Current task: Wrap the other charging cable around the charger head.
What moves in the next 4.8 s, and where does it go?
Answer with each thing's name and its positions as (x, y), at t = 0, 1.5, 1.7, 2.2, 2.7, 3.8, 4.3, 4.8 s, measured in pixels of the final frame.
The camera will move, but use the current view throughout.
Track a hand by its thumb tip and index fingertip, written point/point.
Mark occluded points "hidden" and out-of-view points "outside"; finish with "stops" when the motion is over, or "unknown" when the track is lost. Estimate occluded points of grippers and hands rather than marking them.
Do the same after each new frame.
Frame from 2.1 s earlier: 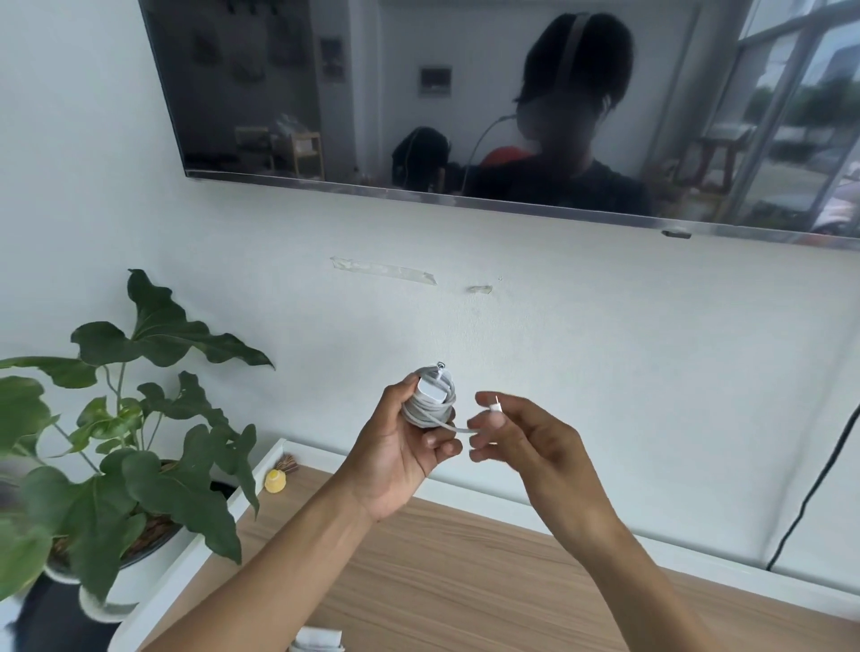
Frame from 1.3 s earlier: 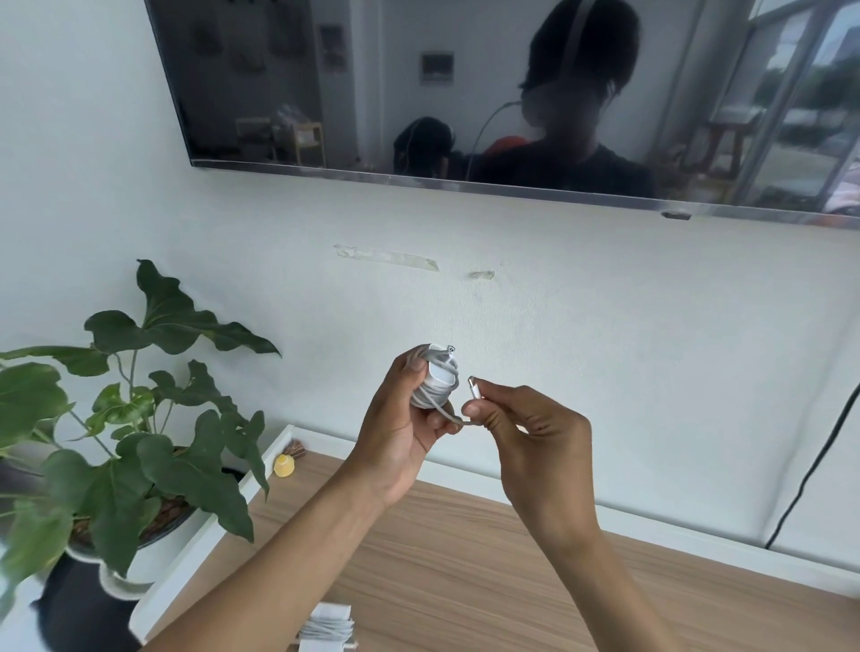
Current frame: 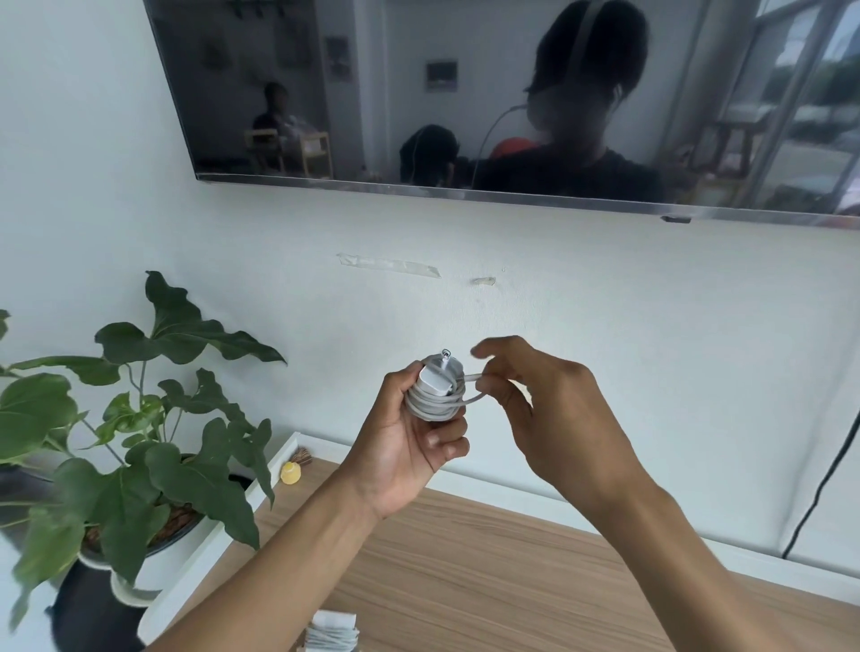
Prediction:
small white charger with cable wrapped in a ball: (437, 387) (437, 396) (440, 398) (440, 373) (445, 377) (469, 444) (543, 521) (486, 544)
left hand: (429, 363)/(454, 377) (432, 367)/(458, 387) (438, 369)/(464, 389) (435, 349)/(465, 366) (442, 350)/(468, 366) (463, 414)/(486, 438) (527, 493)/(558, 525) (464, 543)/(469, 537)
right hand: (489, 376)/(474, 360) (476, 387)/(468, 385) (494, 388)/(466, 386) (471, 389)/(469, 365) (478, 387)/(469, 374) (524, 434)/(516, 412) (557, 497)/(540, 495) (500, 535)/(486, 539)

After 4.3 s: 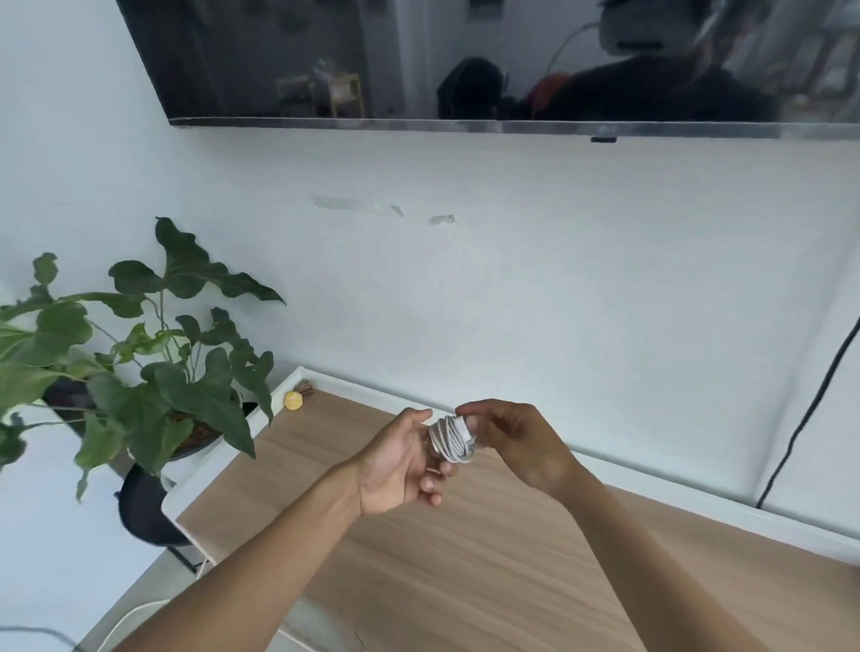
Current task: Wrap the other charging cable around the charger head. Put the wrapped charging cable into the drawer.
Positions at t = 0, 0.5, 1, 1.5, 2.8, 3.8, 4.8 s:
small white charger with cable wrapped in a ball: (451, 438) (418, 460) (393, 515) (398, 525) (394, 530) stops
left hand: (438, 413)/(465, 443) (396, 456)/(400, 452) (372, 508)/(372, 512) (374, 522)/(378, 527) outside (360, 635)/(392, 651) outside
right hand: (468, 419)/(456, 417) (435, 454)/(421, 456) (403, 516)/(397, 515) (416, 537)/(409, 538) outside outside/(435, 629) outside

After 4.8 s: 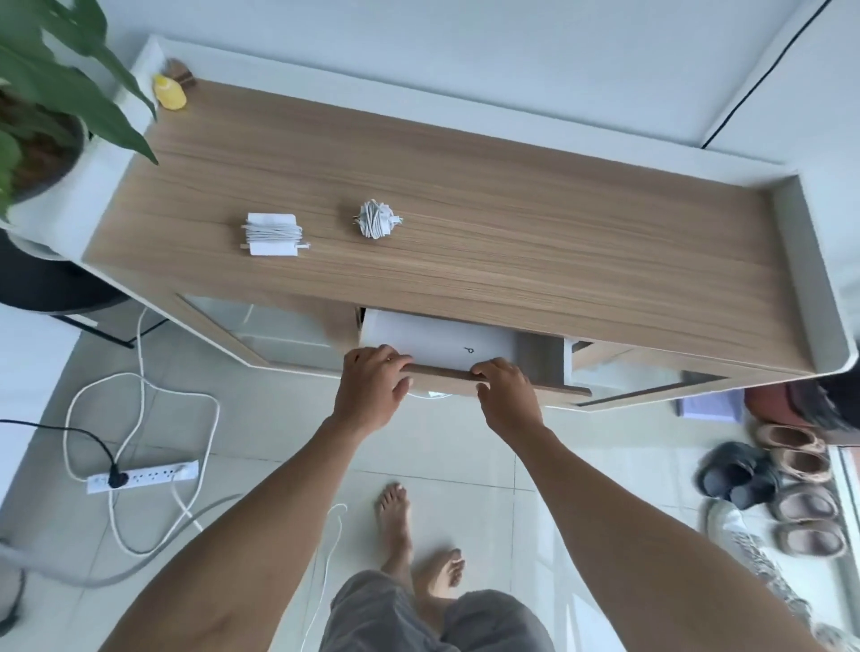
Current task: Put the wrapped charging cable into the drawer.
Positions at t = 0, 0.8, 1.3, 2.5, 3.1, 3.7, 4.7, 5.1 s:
small white charger with cable wrapped in a ball: (376, 219) (376, 219) (376, 219) (376, 219) (373, 221) (415, 232) (535, 401) (494, 392)
rectangular white charger with wrapped cable: (273, 234) (273, 234) (273, 234) (273, 234) (279, 237) (316, 237) (441, 402) (428, 386)
white drawer with wooden front: (464, 360) (459, 406) stops
left hand: (406, 376)/(408, 362) (418, 478)/(412, 472) (431, 464)/(422, 469) (280, 262)/(264, 206) (272, 264)/(268, 212) (321, 262)/(302, 227) (451, 423)/(418, 393) (427, 403)/(416, 373)
right hand: (486, 385)/(473, 371) (497, 487)/(485, 476) (498, 484)/(489, 486) (377, 244)/(389, 205) (371, 243)/(376, 198) (407, 244)/(424, 218) (526, 418)/(541, 387) (486, 405)/(497, 390)

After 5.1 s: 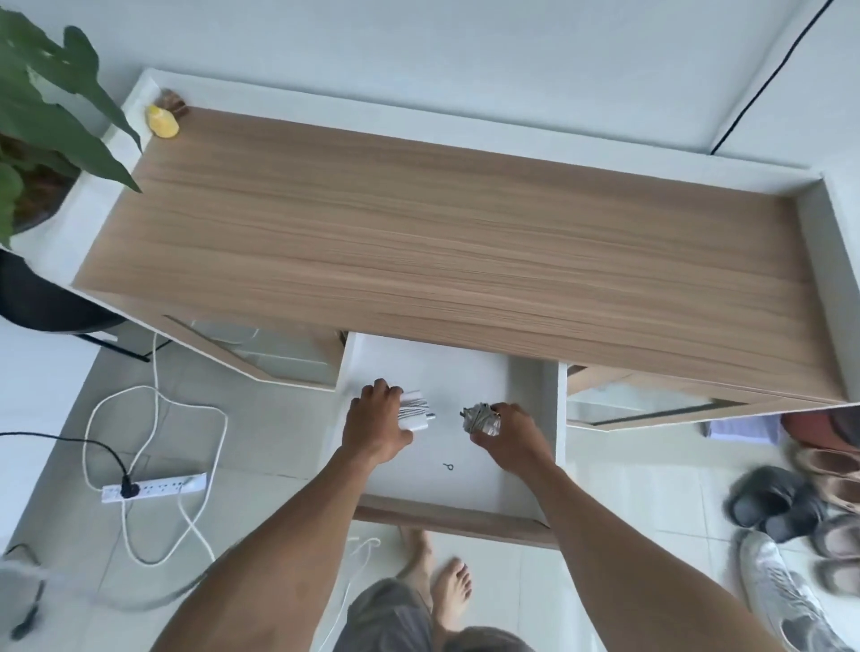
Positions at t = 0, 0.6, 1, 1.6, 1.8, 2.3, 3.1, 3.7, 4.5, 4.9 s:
small white charger with cable wrapped in a ball: (481, 419) (464, 391) (468, 394) (468, 394) (468, 394) (468, 394) (468, 394) hidden hidden hidden
rectangular white charger with wrapped cable: (411, 411) (415, 387) (415, 390) (415, 390) (415, 390) (415, 390) (415, 390) (415, 390) hidden hidden
white drawer with wooden front: (451, 441) (451, 441) (451, 441) (451, 441) (451, 441) (451, 441) (448, 424) (453, 390) (456, 364) (457, 357)
left hand: (408, 430)/(400, 397) (417, 410)/(406, 374) (418, 415)/(405, 368) (434, 453)/(439, 450) (432, 490)/(434, 489) (414, 542)/(404, 543) (352, 490)/(374, 496) (364, 399)/(386, 417) (401, 325)/(400, 358) (401, 304)/(404, 339)
right hand: (470, 434)/(485, 416) (463, 408)/(472, 381) (471, 414)/(481, 375) (525, 456)/(512, 451) (534, 500)/(522, 495) (526, 556)/(521, 559) (568, 489)/(527, 506) (567, 409)/(538, 424) (533, 343)/(528, 367) (534, 325)/(530, 351)

